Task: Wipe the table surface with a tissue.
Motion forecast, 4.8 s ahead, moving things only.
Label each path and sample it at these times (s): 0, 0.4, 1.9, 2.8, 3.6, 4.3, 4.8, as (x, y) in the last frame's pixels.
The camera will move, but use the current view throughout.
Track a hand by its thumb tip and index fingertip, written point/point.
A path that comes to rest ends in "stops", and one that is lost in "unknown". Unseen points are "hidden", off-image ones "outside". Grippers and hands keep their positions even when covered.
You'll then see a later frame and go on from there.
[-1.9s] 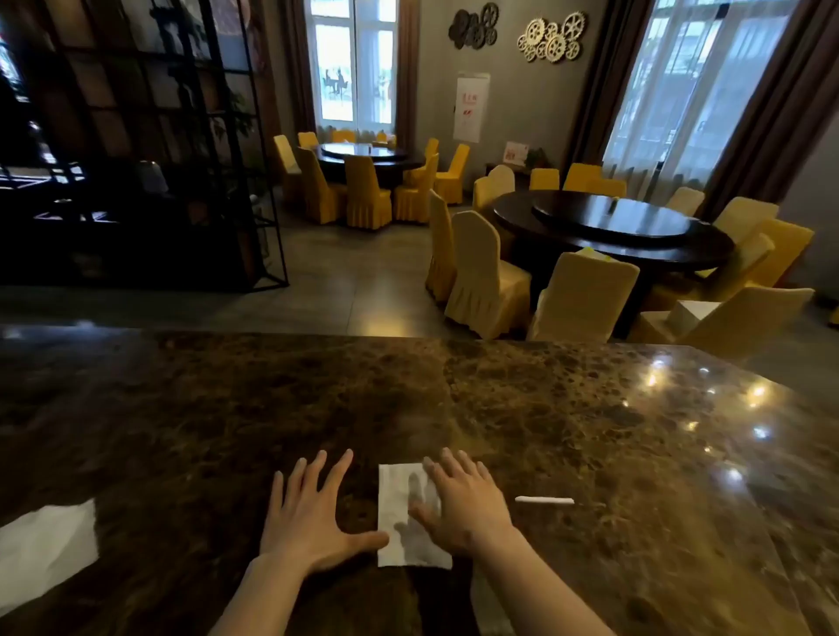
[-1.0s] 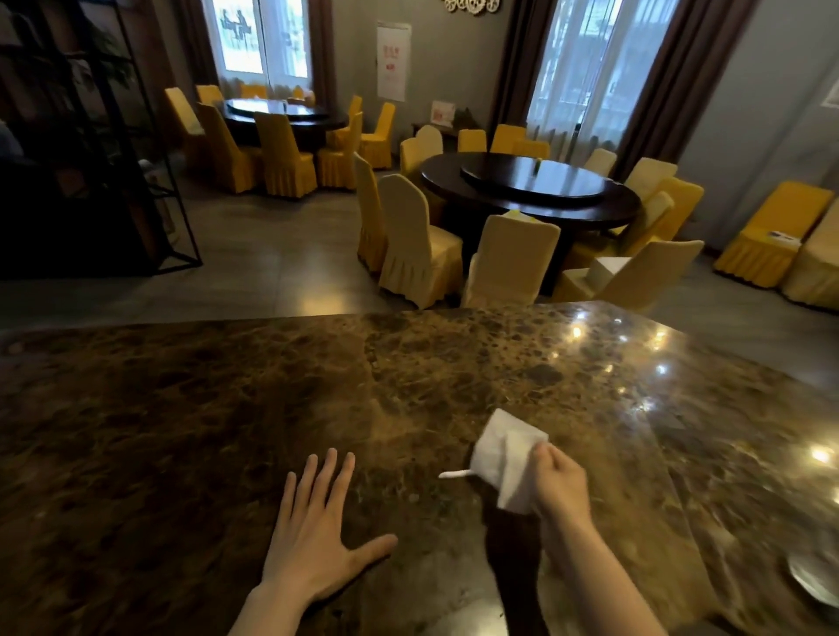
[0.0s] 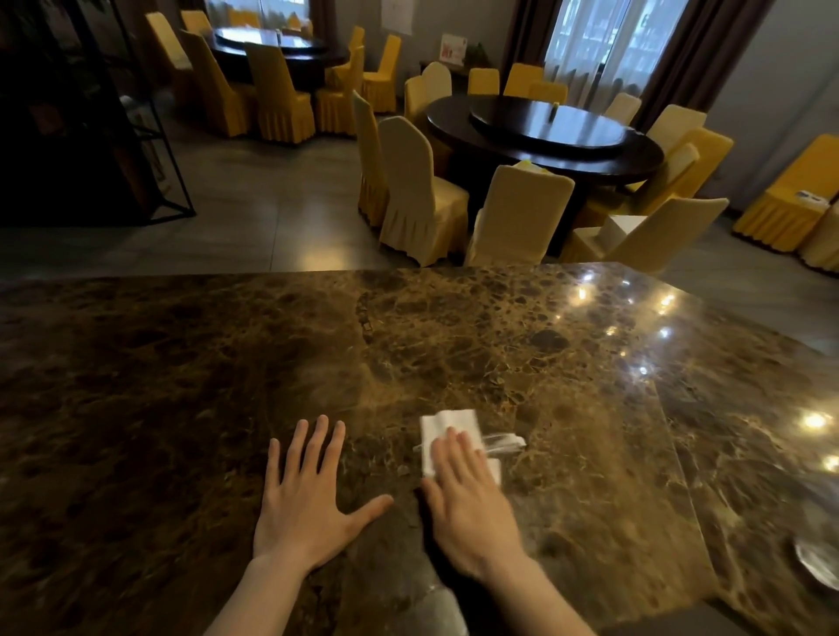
white paper tissue: (455, 443) (462, 435) (452, 457) (558, 412) (550, 425) (501, 450) (463, 446)
right hand: (423, 475)/(436, 434) (439, 469)/(445, 428) (462, 483)/(453, 477) (572, 444)/(555, 418) (548, 460)/(531, 450) (511, 460)/(491, 446) (474, 449)/(461, 433)

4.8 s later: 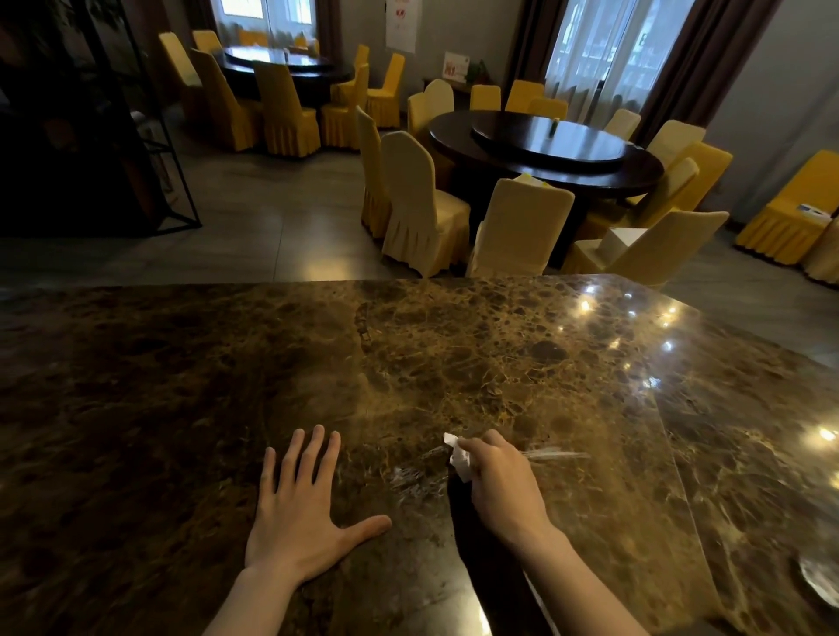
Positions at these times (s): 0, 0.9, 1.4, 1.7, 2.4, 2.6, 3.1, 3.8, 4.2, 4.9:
white paper tissue: (459, 456) (431, 440) (409, 446) (466, 433) (418, 463) (488, 430) (514, 435) (391, 469) (466, 435) (406, 472)
right hand: (469, 460)/(457, 444) (435, 445)/(438, 456) (414, 453)/(414, 458) (472, 437)/(475, 448) (428, 472)/(432, 481) (498, 443)/(494, 447) (519, 452)/(515, 463) (398, 480)/(400, 492) (470, 445)/(467, 453) (412, 477)/(421, 485)

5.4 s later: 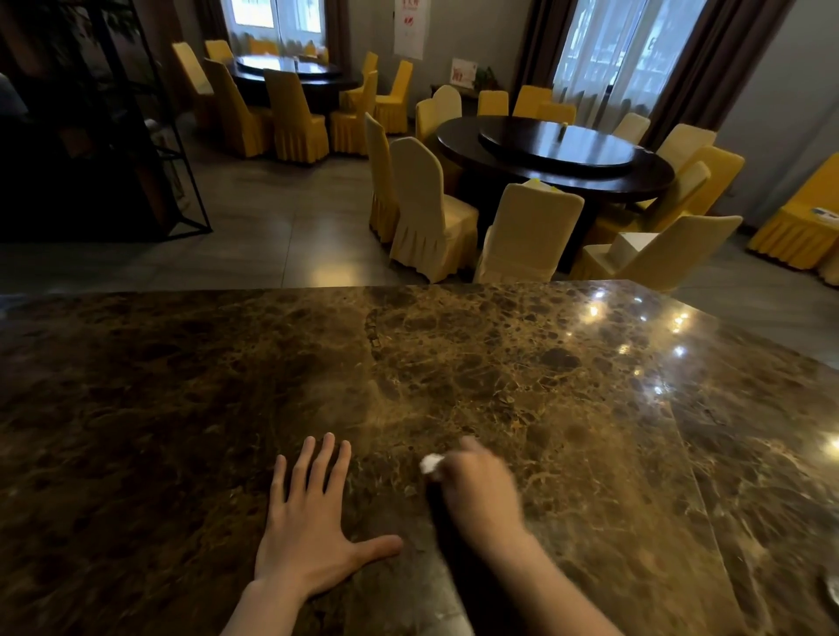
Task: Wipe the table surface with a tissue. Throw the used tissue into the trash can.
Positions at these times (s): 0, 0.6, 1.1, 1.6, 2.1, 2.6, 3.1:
white paper tissue: (431, 464) (500, 434) (458, 440) (469, 466) (443, 500) (535, 550) outside
left hand: (401, 534)/(340, 435) (401, 536)/(342, 436) (401, 537)/(340, 436) (400, 536)/(340, 435) (400, 535)/(340, 434) (400, 537)/(344, 436) (398, 563)/(338, 461)
right hand: (441, 470)/(442, 479) (511, 447)/(508, 457) (466, 458)/(467, 469) (472, 482)/(477, 496) (440, 499)/(452, 512) (531, 558)/(543, 550) outside

